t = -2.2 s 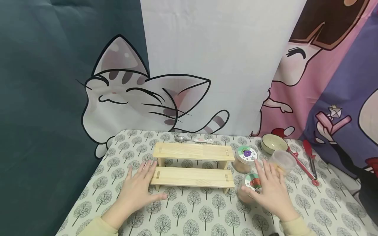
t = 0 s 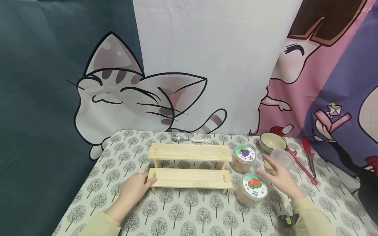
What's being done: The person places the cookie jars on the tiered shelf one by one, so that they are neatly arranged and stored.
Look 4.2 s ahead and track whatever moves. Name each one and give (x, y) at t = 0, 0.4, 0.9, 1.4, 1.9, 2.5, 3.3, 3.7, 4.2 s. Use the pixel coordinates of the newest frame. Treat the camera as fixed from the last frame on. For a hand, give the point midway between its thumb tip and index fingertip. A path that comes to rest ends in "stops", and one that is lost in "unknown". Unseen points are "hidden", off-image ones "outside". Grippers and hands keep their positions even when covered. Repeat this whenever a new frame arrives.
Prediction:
right hand: (261, 161) (258, 161) (256, 159) (253, 158) (250, 157) (249, 156) (249, 155) (252, 155) (256, 154)

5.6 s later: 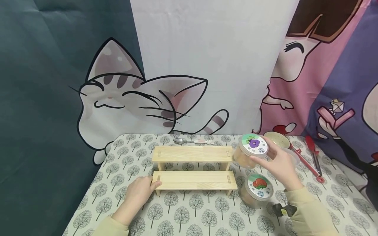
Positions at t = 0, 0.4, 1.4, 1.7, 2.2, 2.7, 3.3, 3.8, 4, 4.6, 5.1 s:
cookie jar with purple-fruit lid: (251, 150) (241, 148) (223, 148) (217, 147) (209, 147) (202, 146) (195, 146) (189, 144) (185, 145) (181, 144) (179, 144)
right hand: (257, 146) (247, 145) (228, 143) (222, 143) (214, 143) (207, 142) (198, 142) (192, 140) (188, 140) (184, 139) (182, 138)

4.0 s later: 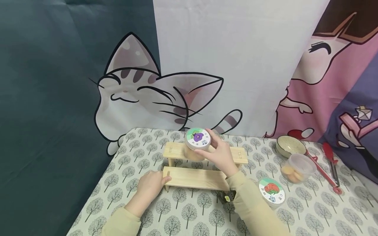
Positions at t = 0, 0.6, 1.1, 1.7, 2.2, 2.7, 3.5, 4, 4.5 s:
right hand: (200, 139) (196, 138) (194, 137) (197, 138) (203, 139) (210, 142) (221, 146) (228, 149) (237, 151)

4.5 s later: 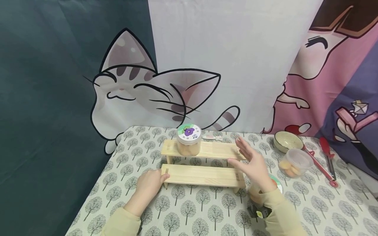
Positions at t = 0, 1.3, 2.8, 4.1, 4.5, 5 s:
right hand: (234, 148) (255, 153) (281, 157) (303, 160) (309, 161) (314, 161)

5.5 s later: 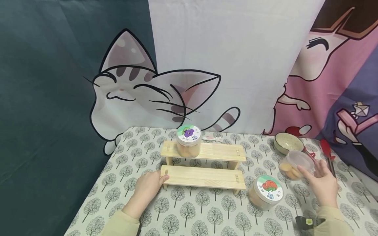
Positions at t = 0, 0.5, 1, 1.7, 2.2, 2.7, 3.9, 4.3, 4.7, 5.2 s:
clear cookie jar with plain translucent lid: (296, 165) (296, 165) (296, 165) (296, 165) (297, 166) (297, 166) (289, 158) (287, 155) (283, 153) (275, 153)
right hand: (314, 165) (310, 164) (306, 163) (307, 164) (308, 164) (306, 165) (298, 156) (298, 154) (293, 152) (287, 151)

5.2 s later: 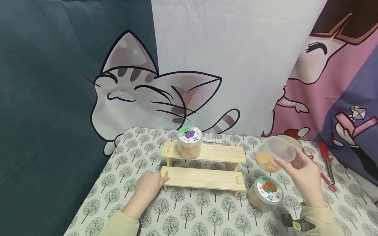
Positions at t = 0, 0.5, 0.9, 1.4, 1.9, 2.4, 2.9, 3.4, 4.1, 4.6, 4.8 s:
clear cookie jar with plain translucent lid: (275, 154) (267, 153) (259, 152) (249, 150) (239, 149) (232, 148) (225, 146) (222, 144) stops
right hand: (286, 152) (276, 150) (267, 150) (257, 148) (248, 146) (240, 145) (233, 142) (229, 140) stops

